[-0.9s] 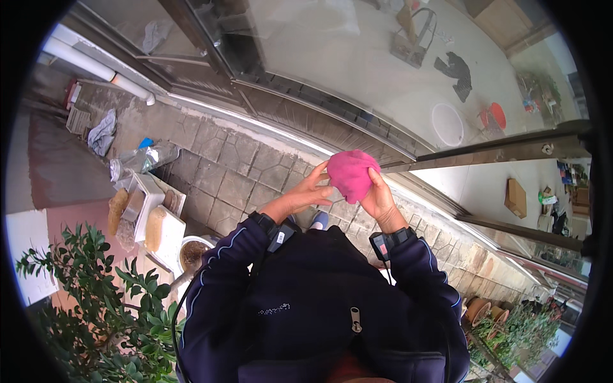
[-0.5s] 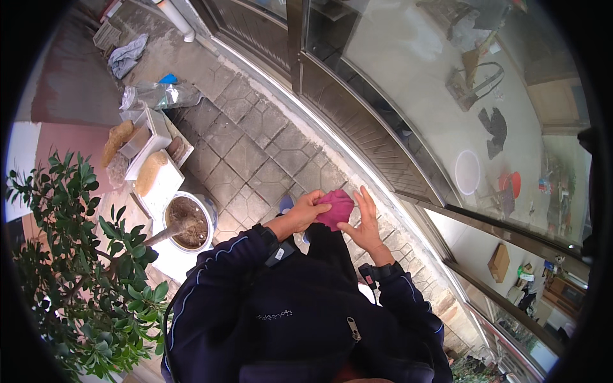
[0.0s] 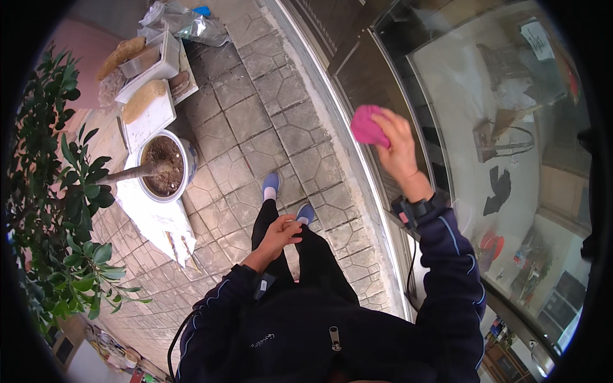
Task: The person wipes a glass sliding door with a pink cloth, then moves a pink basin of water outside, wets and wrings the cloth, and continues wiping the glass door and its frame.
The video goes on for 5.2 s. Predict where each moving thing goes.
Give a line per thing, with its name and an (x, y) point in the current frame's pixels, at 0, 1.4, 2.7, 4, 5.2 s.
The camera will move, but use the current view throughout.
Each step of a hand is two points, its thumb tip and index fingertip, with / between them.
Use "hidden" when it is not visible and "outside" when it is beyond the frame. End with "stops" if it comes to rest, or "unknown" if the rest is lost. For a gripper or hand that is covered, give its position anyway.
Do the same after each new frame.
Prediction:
pink cloth: (371, 125) (358, 85) (351, 101) (399, 166) (386, 174)
left hand: (297, 225)/(296, 217) (270, 231)/(270, 227) (273, 231)/(274, 229) (268, 236)/(269, 232) (270, 235)/(271, 232)
right hand: (381, 140)/(375, 117) (357, 93)/(354, 84) (351, 112)/(349, 104) (400, 173)/(397, 159) (383, 185)/(384, 176)

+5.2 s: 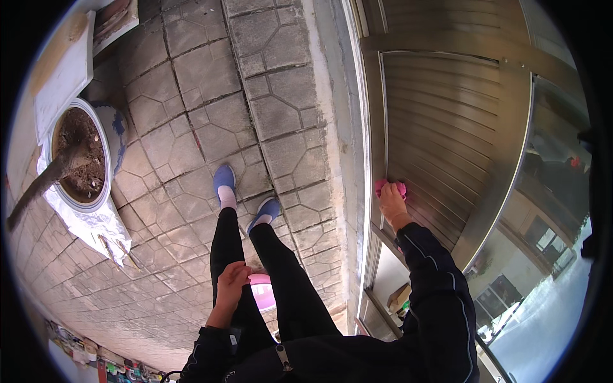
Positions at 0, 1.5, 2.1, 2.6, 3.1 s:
pink cloth: (389, 189) (435, 198) (400, 251) (376, 235) (408, 270)
left hand: (244, 272)/(243, 263) (261, 290)/(260, 280) (267, 295)/(264, 285) (261, 299)/(258, 291) (270, 298)/(267, 289)
right hand: (383, 203)/(385, 190) (439, 214)/(440, 197) (396, 259)/(398, 247) (375, 242)/(375, 233) (409, 278)/(411, 267)

